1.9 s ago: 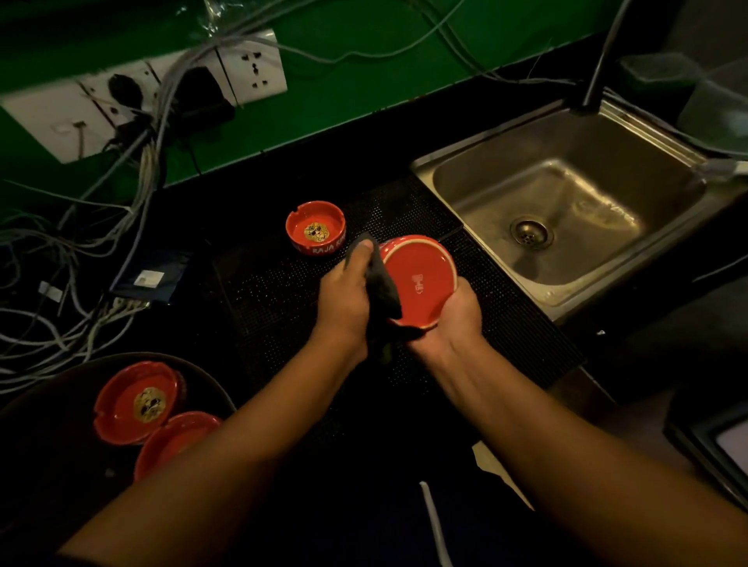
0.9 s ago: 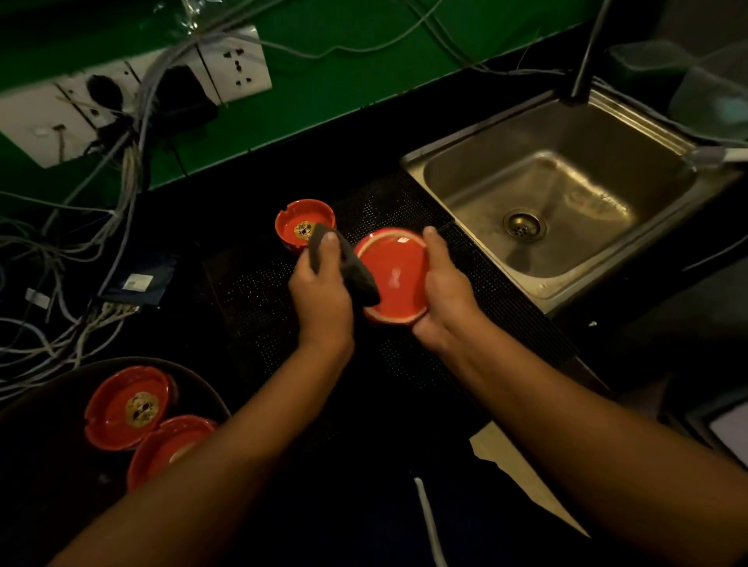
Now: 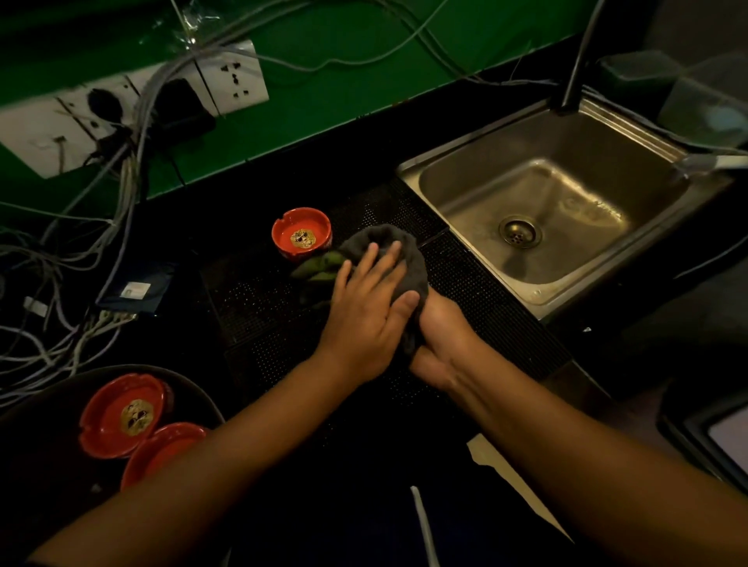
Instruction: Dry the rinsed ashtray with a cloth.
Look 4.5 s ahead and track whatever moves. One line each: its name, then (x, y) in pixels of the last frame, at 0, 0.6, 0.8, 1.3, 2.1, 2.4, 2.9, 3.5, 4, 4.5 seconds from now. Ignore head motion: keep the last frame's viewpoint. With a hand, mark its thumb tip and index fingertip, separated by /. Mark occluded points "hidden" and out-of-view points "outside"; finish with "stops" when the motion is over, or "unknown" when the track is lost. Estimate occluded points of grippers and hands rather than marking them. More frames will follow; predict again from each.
red ceramic ashtray: (386, 284) (386, 286) (380, 289) (398, 291) (380, 309) (369, 318) (362, 332) (365, 320) (356, 312) (363, 309)
dark gray cloth: (386, 264) (366, 290) (352, 336) (369, 324) (448, 299) (421, 301) (388, 325) (382, 308) (355, 306) (382, 356)
left hand: (410, 289)/(405, 247) (363, 256)/(381, 262) (361, 270)/(387, 295) (368, 287)/(377, 279) (365, 284)/(372, 285) (347, 275)/(368, 291) (342, 286)/(390, 302) (350, 286)/(393, 286) (329, 273)/(380, 289) (349, 275)/(383, 294)
right hand: (410, 266)/(374, 275) (381, 280)/(380, 305) (372, 335)/(388, 327) (442, 262)/(384, 294) (450, 264)/(439, 279) (424, 301)/(399, 266) (387, 334)/(388, 316) (370, 299)/(375, 295) (369, 353)/(333, 328) (360, 317)/(382, 342)

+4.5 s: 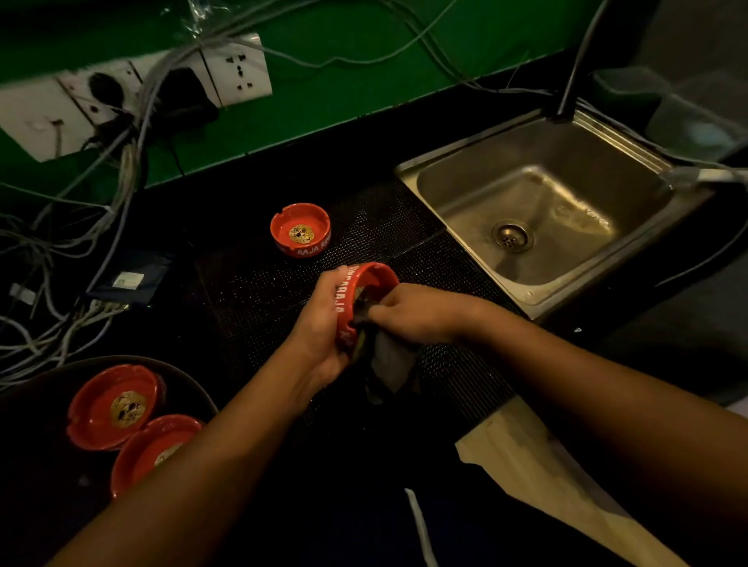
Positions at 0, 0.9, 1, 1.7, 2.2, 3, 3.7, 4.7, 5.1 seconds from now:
red ceramic ashtray: (365, 303) (376, 300) (375, 294) (385, 264) (384, 288) (12, 522) outside outside hidden
dark gray cloth: (383, 348) (385, 295) (383, 294) (409, 274) (415, 276) (163, 421) (28, 566) (277, 305) (400, 262)
left hand: (352, 268)/(385, 288) (361, 263)/(406, 279) (356, 259)/(402, 276) (357, 247)/(400, 256) (351, 303)/(348, 293) outside outside (230, 324)/(230, 316) (285, 232)/(261, 242)
right hand: (362, 309)/(383, 335) (386, 293)/(373, 266) (379, 307)/(353, 281) (399, 256)/(387, 249) (412, 274)/(408, 269) (156, 424)/(141, 420) (1, 564)/outside (274, 284)/(266, 279) (399, 253)/(395, 246)

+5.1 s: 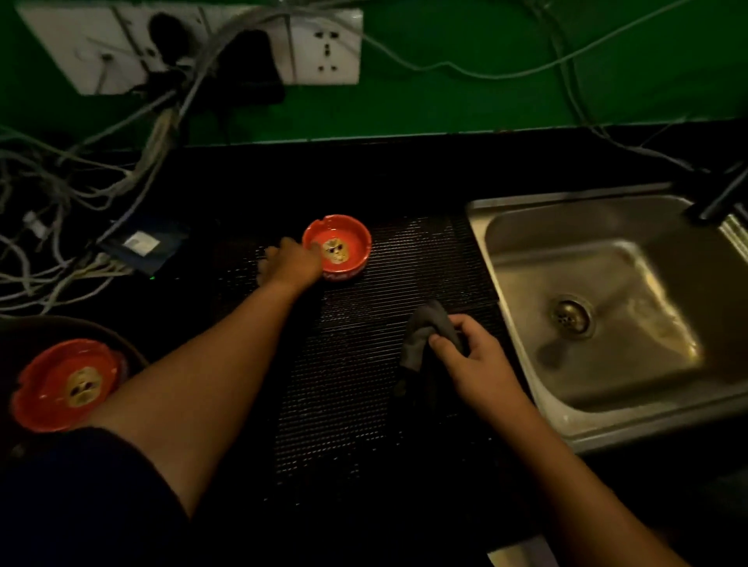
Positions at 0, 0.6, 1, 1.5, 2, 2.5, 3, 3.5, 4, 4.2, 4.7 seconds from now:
red ceramic ashtray: (337, 247) (392, 268) (441, 300) (434, 356) (428, 384) (489, 380) (530, 367) (546, 369) (531, 393) (512, 394) (507, 390)
dark gray cloth: (425, 348) (492, 356) (504, 380) (527, 357) (437, 406) (503, 397) (550, 386) (522, 369) (539, 380) (542, 392) (499, 396)
left hand: (317, 245)/(289, 244) (364, 290)/(371, 255) (415, 318)/(433, 284) (422, 319)/(428, 336) (435, 369)/(444, 366) (534, 422)/(516, 365) (586, 417)/(572, 367) (557, 419)/(505, 364) (552, 420)/(543, 353) (532, 432)/(533, 381) (507, 412)/(494, 394)
right hand: (429, 335)/(426, 329) (494, 342)/(493, 339) (511, 362)/(522, 356) (535, 329)/(567, 315) (508, 371)/(493, 376) (513, 361)/(475, 355) (560, 336)/(512, 350) (576, 332)/(524, 334) (542, 346)/(507, 356) (545, 352)/(483, 363) (540, 346)/(488, 348)

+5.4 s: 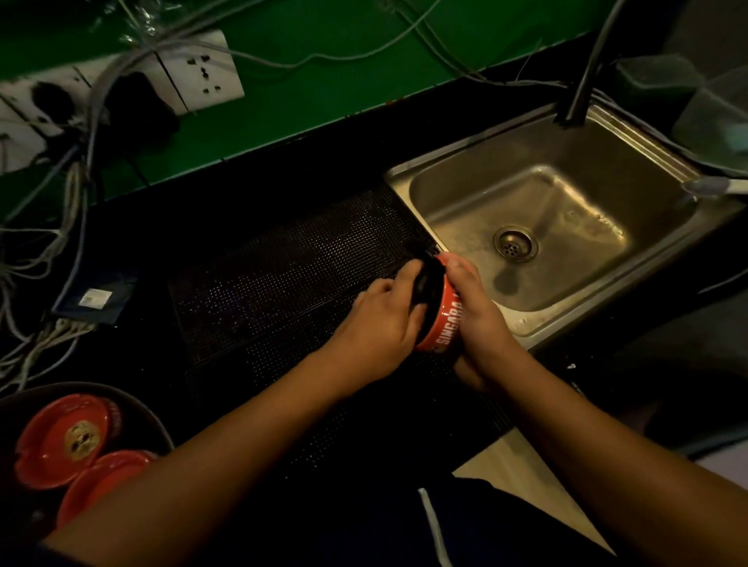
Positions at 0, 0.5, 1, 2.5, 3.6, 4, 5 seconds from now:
red ceramic ashtray: (441, 307) (431, 298) (411, 296) (441, 281) (379, 298) (354, 305) (355, 263)
dark gray cloth: (427, 289) (405, 313) (385, 325) hidden (363, 269) (360, 248) (389, 236)
left hand: (426, 300)/(417, 255) (414, 263)/(421, 266) (398, 264)/(410, 274) (416, 273)/(403, 269) unknown
right hand: (445, 262)/(432, 256) (425, 261)/(421, 248) (392, 304)/(406, 249) (457, 259)/(405, 284) (376, 283)/(358, 263) (382, 237)/(360, 243) (382, 199)/(357, 225)

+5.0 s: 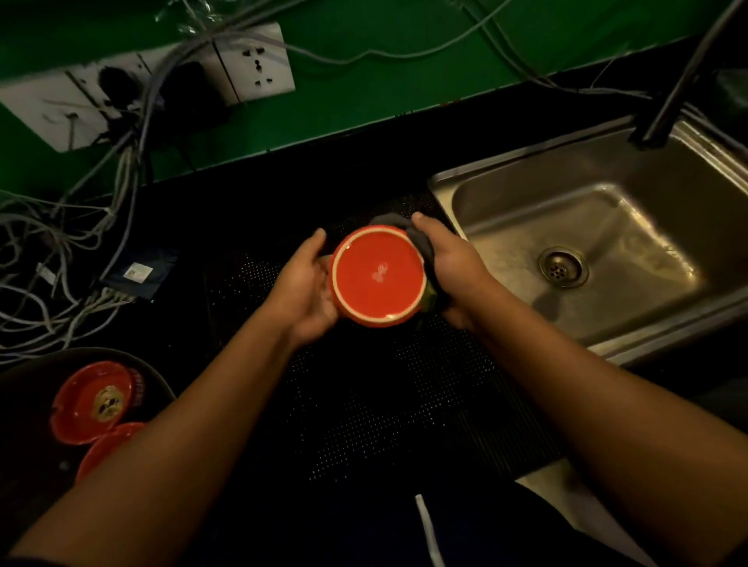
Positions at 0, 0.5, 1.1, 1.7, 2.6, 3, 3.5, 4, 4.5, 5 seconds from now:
red ceramic ashtray: (379, 276) (365, 241) (370, 323) (380, 314) (396, 349) (401, 331) (421, 336) (452, 325) (459, 310) (453, 339)
dark gray cloth: (418, 251) (383, 306) (382, 295) (351, 330) (426, 421) (443, 388) (422, 349) (400, 309) (443, 331) (450, 276)
left hand: (334, 233)/(370, 251) (340, 218)/(355, 249) (335, 279)/(379, 284) (342, 289)/(377, 303) (373, 295)/(395, 311) (387, 300)/(424, 315) (388, 291)/(422, 311) (403, 286)/(404, 294) (464, 333)/(465, 331) (464, 277)/(463, 281)
right hand: (416, 213)/(387, 236) (382, 257)/(361, 282) (372, 321)/(392, 298) (345, 340)/(365, 330) (419, 317)/(382, 327) (431, 282)/(415, 293) (437, 298)/(423, 321) (493, 289)/(450, 298) (489, 282)/(457, 296) (473, 287)/(437, 291)

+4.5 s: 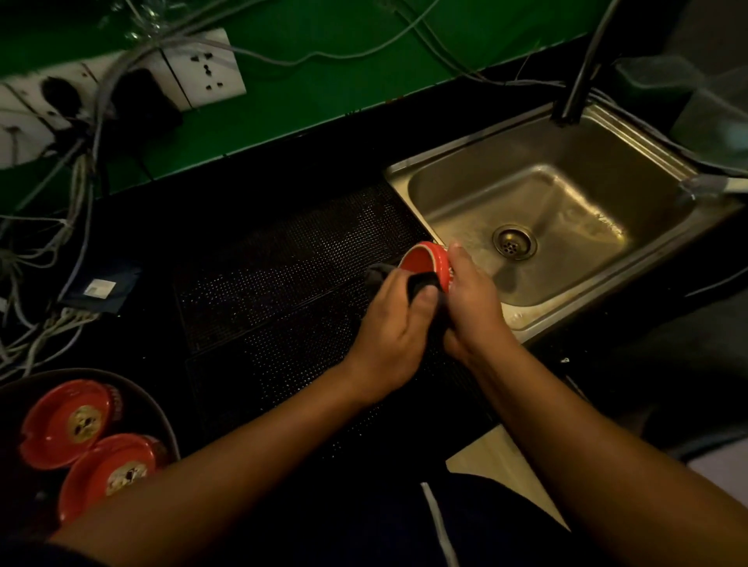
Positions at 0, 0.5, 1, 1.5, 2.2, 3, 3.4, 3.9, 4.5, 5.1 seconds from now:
red ceramic ashtray: (427, 274) (425, 302) (436, 298) (408, 340) (366, 317) (401, 272) (371, 304) (404, 282) (425, 264) (244, 374)
dark gray cloth: (415, 288) (416, 238) (416, 247) (394, 261) (326, 256) (412, 252) (350, 314) (333, 321) (427, 328) (389, 329)
left hand: (433, 283)/(434, 287) (427, 236)/(427, 245) (448, 268)/(430, 231) (407, 261)/(411, 300) (349, 253)/(354, 272) (419, 248)/(411, 243) (353, 312)/(350, 313) (303, 299)/(283, 289) (430, 352)/(407, 302) (178, 410)/(204, 391)
right hand: (449, 245)/(423, 260) (437, 251)/(405, 261) (441, 249)/(407, 259) (406, 263)/(390, 301) (370, 254)/(385, 246) (403, 231)/(368, 261) (373, 260)/(339, 300) (420, 246)/(381, 270) (446, 226)/(407, 248) (249, 321)/(235, 348)

